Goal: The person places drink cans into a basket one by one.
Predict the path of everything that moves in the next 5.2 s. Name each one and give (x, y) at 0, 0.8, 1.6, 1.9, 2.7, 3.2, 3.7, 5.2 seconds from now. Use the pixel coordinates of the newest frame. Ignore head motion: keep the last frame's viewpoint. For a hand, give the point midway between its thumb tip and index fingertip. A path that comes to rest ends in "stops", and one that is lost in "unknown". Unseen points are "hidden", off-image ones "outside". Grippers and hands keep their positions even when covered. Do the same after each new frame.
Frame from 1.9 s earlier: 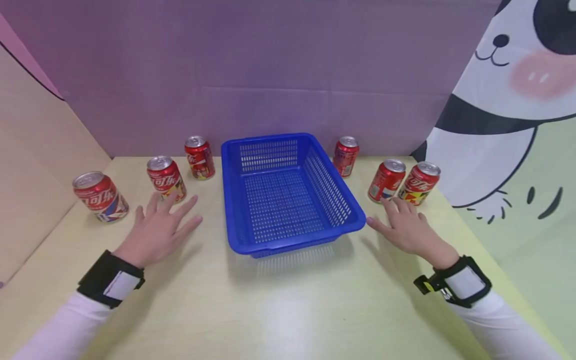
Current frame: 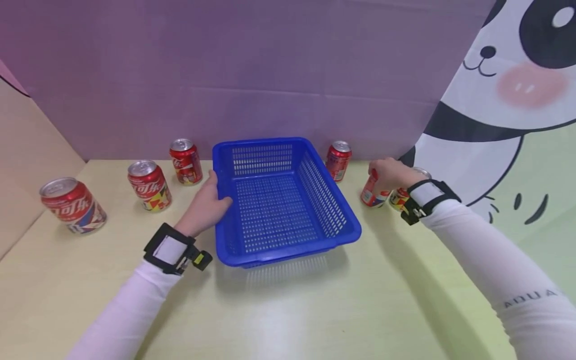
red cola can: (376, 188) (309, 171) (249, 230) (250, 231) (255, 230) stops
left hand: (222, 181) (223, 180) (222, 180) (222, 180) (222, 179) (223, 179) (227, 179) (173, 174)
right hand: (373, 184) (311, 168) (247, 229) (246, 235) (299, 172) (336, 176) (326, 195) (324, 195)

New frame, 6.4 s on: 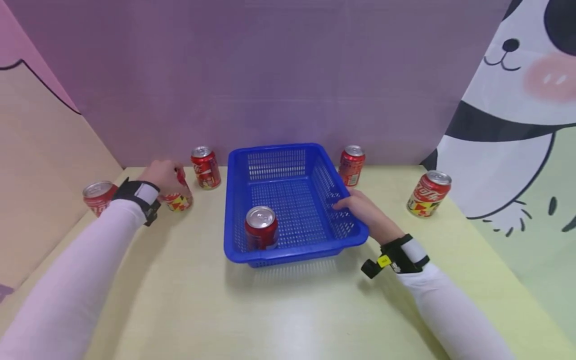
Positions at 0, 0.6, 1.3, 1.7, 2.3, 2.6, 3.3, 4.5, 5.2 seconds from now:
red cola can with yellow print: (176, 190) (203, 157) (305, 211) (297, 225) stops
left hand: (189, 187) (214, 160) (318, 215) (309, 229) (311, 232) (315, 231) (229, 169) (246, 195) (246, 194)
right hand: (333, 200) (335, 197) (334, 197) (334, 197) (334, 197) (334, 198) (335, 198) (335, 197) (400, 152)

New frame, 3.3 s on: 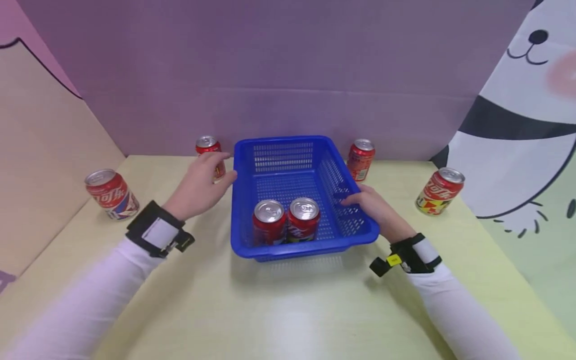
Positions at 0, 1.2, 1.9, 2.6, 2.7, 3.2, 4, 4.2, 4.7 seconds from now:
red cola can with yellow print: (439, 191) (439, 191) (439, 191) (434, 195) (434, 195) (434, 195) (419, 159) (385, 150) (334, 209)
left hand: (236, 162) (252, 188) (252, 187) stops
right hand: (343, 194) (343, 193) (413, 148) (421, 178) (422, 184) (424, 187) (414, 152) (379, 142) (321, 211)

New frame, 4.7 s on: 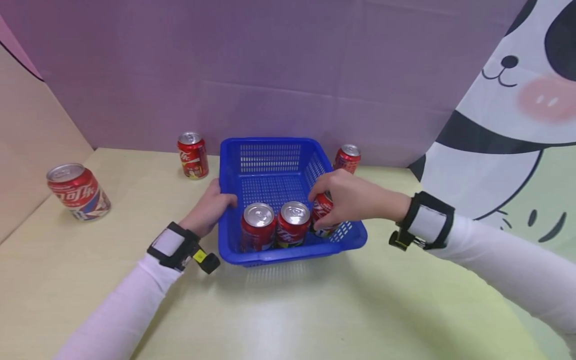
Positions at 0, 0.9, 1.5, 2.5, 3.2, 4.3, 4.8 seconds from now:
left hand: (235, 189) (234, 190) (235, 190) (236, 191) (236, 192) (206, 118) (213, 130)
right hand: (313, 215) (310, 231) (313, 231) (339, 188) (329, 196) stops

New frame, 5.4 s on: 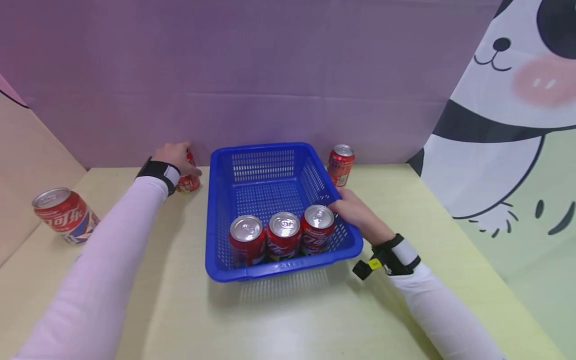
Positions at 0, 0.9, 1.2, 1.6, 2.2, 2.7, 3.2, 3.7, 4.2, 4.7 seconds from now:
red cola can: (187, 172) (170, 167) (187, 143) (246, 182) (250, 203) stops
left hand: (198, 163) (181, 160) (200, 139) (261, 177) (266, 208) (266, 207) (267, 205) (217, 173) (228, 203) (229, 207)

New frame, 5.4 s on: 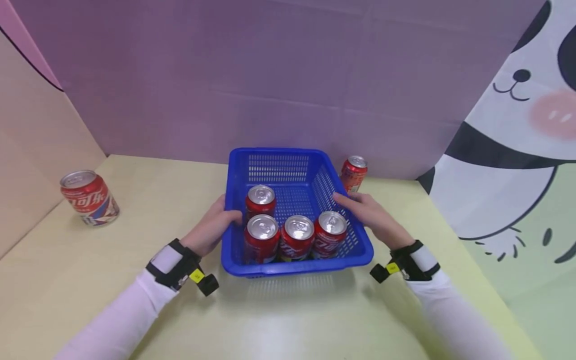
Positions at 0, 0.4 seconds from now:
right hand: (337, 195) (356, 159)

